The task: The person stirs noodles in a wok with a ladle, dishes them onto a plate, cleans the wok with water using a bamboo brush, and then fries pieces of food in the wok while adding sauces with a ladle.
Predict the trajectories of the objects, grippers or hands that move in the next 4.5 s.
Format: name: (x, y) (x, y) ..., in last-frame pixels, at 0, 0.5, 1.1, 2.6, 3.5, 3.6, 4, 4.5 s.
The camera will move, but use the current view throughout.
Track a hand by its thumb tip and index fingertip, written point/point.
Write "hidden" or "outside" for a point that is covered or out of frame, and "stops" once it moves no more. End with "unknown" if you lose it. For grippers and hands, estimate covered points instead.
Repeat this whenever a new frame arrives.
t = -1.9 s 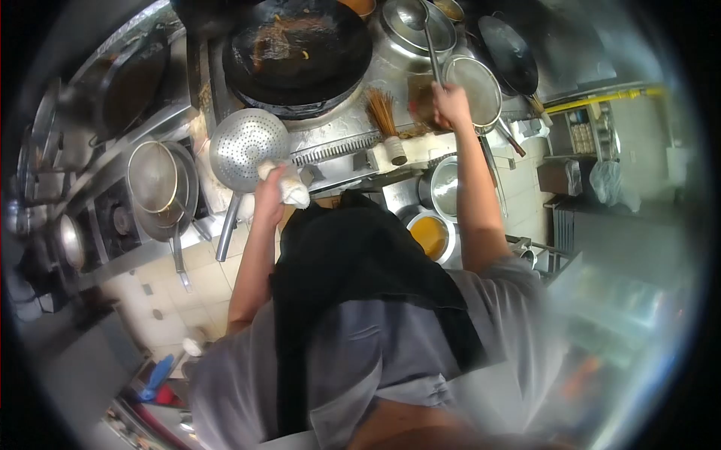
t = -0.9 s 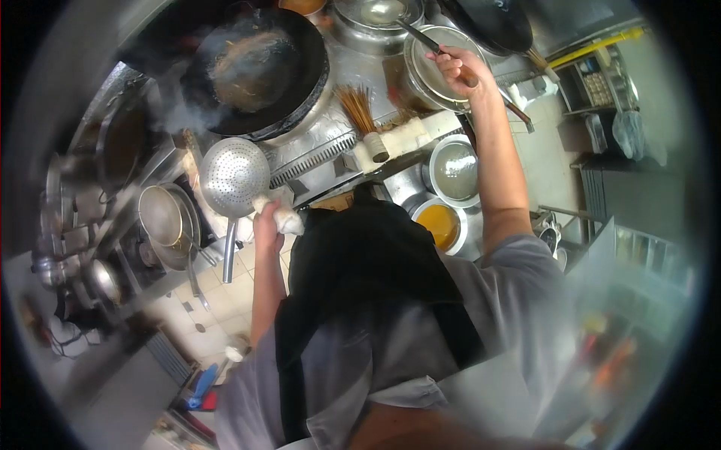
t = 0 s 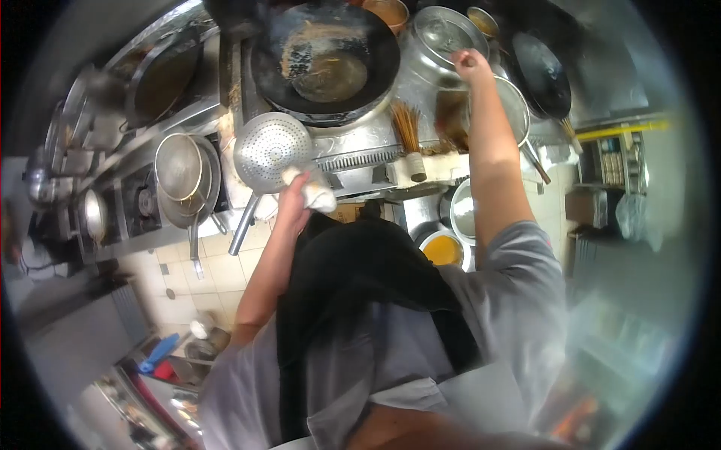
long steel ladle: (451, 47) (458, 49) (396, 76) (423, 63) (323, 95) (321, 100) (314, 102) (323, 107)
bamboo wok brush: (409, 137) (409, 137) (409, 137) (409, 137) (409, 137) (409, 137) (409, 136) (367, 46)
white cloth: (314, 193) (342, 131) (301, 206) (289, 194) (314, 162) (325, 161) (312, 153) (294, 152)
left hand: (305, 173)/(307, 171) (332, 114)/(334, 122) (300, 186)/(306, 184) (289, 177)/(298, 173) (313, 152)/(331, 142) (323, 151)/(342, 147) (322, 143)/(327, 143) (292, 137)/(314, 132)
right hand: (461, 51)/(455, 50) (495, 68)/(476, 69) (446, 126)/(441, 131) (478, 93)/(455, 97) (338, 133)/(339, 145) (344, 132)/(341, 149) (406, 162)/(419, 162) (397, 83)/(395, 55)

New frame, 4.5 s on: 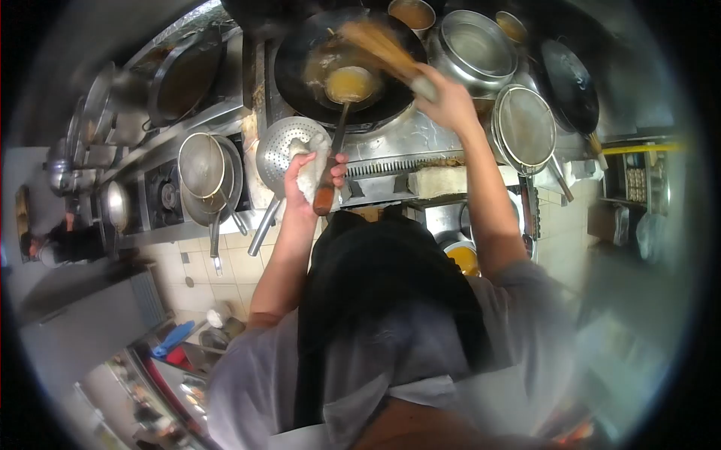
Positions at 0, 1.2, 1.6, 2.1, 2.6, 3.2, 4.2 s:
long steel ladle: (341, 124) (333, 121) (294, 94) (281, 63) (267, 55) (375, 135) (452, 113)
bamboo wok brush: (390, 56) (372, 83) outside outside outside (550, 132) (486, 148)
white cloth: (312, 169) (301, 167) (264, 150) (234, 150) (233, 143) (324, 220) (413, 226)
left hand: (310, 154)/(333, 148) (307, 147)/(326, 150) (254, 161)/(261, 143) (228, 155)/(230, 140) (244, 148)/(239, 139) (320, 233)/(315, 208) (418, 214)/(419, 211)
right hand: (420, 98)/(418, 68) (402, 80)/(388, 72) outside (427, 4)/outside (399, 42)/(409, 13) (537, 166)/(562, 149) (489, 187)/(506, 168)

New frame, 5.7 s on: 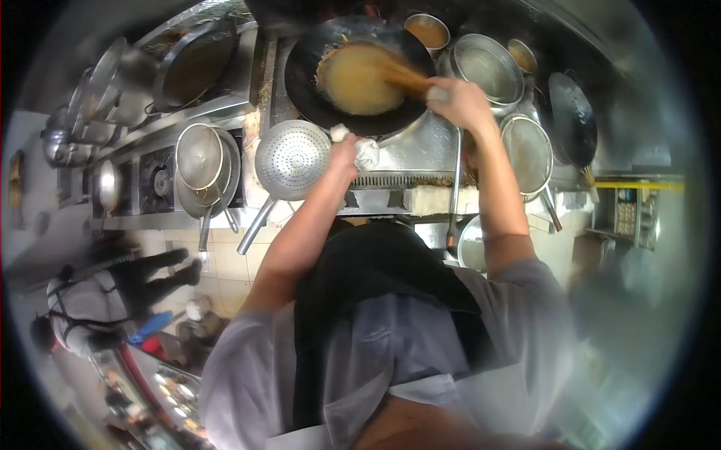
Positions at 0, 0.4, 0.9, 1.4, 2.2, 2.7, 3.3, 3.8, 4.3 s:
bamboo wok brush: (406, 78) (324, 80) (315, 92) (338, 38) (342, 33) (304, 52) (317, 38) (352, 60) (368, 73)
white cloth: (360, 150) (361, 152) (363, 153) (365, 154) (346, 137) (358, 152) (364, 155) (367, 153) (371, 154)
large black wok: (359, 78) (359, 77) (361, 75) (359, 75) (357, 73) (355, 73) (361, 75) (351, 75) (342, 76)
right hand: (435, 103)/(432, 81) (346, 86)/(346, 80) (345, 95)/(342, 90) (345, 63)/(353, 60) (336, 60)/(345, 59) (318, 70)/(323, 65) (331, 54)/(335, 51) (368, 75)/(369, 73) (382, 77)/(388, 73)

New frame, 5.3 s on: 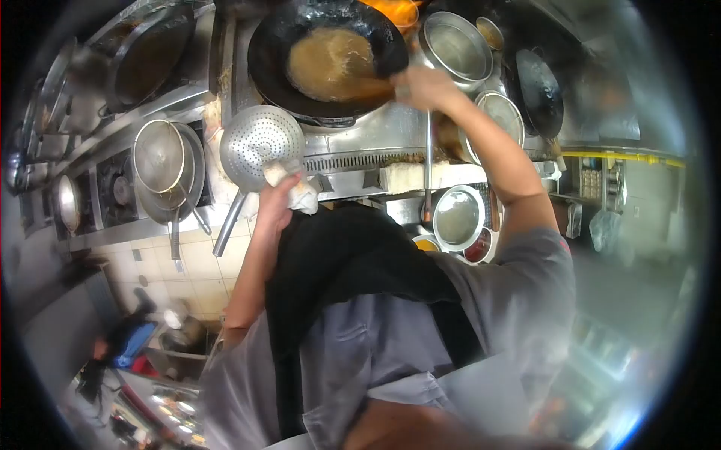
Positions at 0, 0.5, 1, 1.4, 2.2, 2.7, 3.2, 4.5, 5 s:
bamboo wok brush: (374, 87) (350, 60) (338, 31) (304, 34) (311, 33) (359, 9) (304, 20) (274, 68) (309, 83)
white cloth: (296, 190) (337, 132) (339, 133) (339, 134) (338, 134) (337, 136) (333, 135) (317, 118) (340, 135)
left hand: (295, 173)/(297, 171) (326, 112)/(336, 116) (331, 118)/(338, 123) (330, 117)/(335, 122) (330, 119)/(335, 126) (327, 118)/(331, 124) (326, 118)/(331, 126) (331, 118)/(337, 127) (331, 114)/(339, 121)
right hand: (405, 95)/(393, 80) (372, 69)/(373, 66) (338, 48)/(343, 43) (314, 51)/(322, 47) (325, 49)/(331, 45) (371, 29)/(378, 23) (312, 45)/(315, 41) (293, 82)/(300, 78) (336, 93)/(337, 88)

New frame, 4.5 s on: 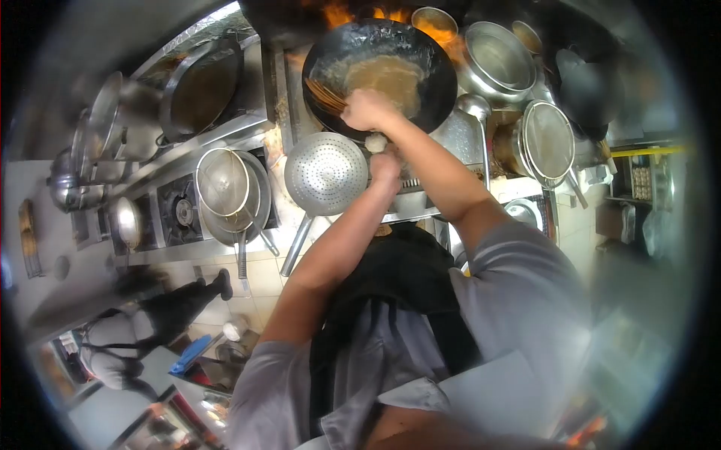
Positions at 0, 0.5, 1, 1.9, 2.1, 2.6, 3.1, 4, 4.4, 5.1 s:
long steel ladle: (484, 141) (484, 141) (484, 141) (484, 141) (484, 141) (484, 141) (484, 141) (486, 152) (510, 108) (546, 53)
bamboo wok brush: (330, 98) (365, 110) (442, 30) (443, 69) (444, 68) (434, 80) (466, 65) (462, 164) stops
white cloth: (377, 144) (401, 160) (384, 154) (346, 161) (361, 157) (404, 187) (375, 166) (392, 168) (366, 222) (357, 231)
large black wok: (380, 80) (379, 81) (379, 81) (370, 82) (376, 81) (399, 90) (369, 83) (380, 80) stops
left hand: (391, 144)/(397, 152) (391, 140)/(398, 146) (376, 138)/(376, 144) (346, 143)/(326, 147) (364, 138)/(337, 139) (416, 196)/(398, 189) (367, 153)/(365, 158) (389, 149)/(394, 152) (364, 208)/(367, 204) (357, 221)/(355, 212)
right hand: (351, 111)/(357, 106) (394, 120)/(393, 114) (457, 55)/(466, 47) (473, 95)/(467, 82) (473, 92)/(470, 82) (442, 114)/(445, 108) (480, 85)/(488, 76) (494, 203)/(495, 214) (503, 162)/(493, 177) (549, 102)/(553, 109)

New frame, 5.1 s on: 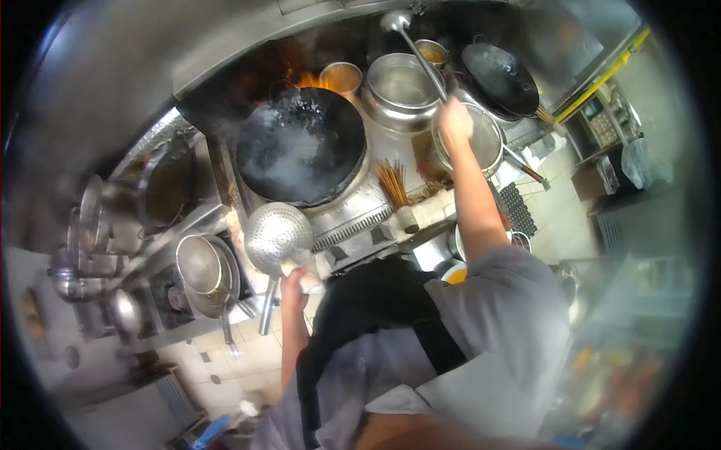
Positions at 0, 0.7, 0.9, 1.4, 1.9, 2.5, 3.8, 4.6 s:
long steel ladle: (420, 58) (402, 93) (403, 94) (400, 111) (378, 152) (405, 101) (399, 96) (349, 63)
white cloth: (305, 279) (304, 280) (306, 284) (309, 265) (310, 261) (307, 277) (300, 287) (297, 281)
steel swivel faucet: (415, 10) (408, 32) stops
left hand: (302, 269)/(301, 263) (299, 269)/(298, 262) (301, 272)/(301, 266) (304, 258)/(307, 252) (307, 251)/(311, 246) (305, 265)/(304, 258) (295, 278)/(295, 271) (291, 273)/(293, 267)
right hand: (438, 101)/(448, 105) (394, 100)/(393, 99) (408, 98)/(409, 101) (431, 119)/(422, 126) (421, 183)/(417, 198) (406, 124)/(411, 133) (407, 98)/(400, 101) (362, 62)/(358, 68)

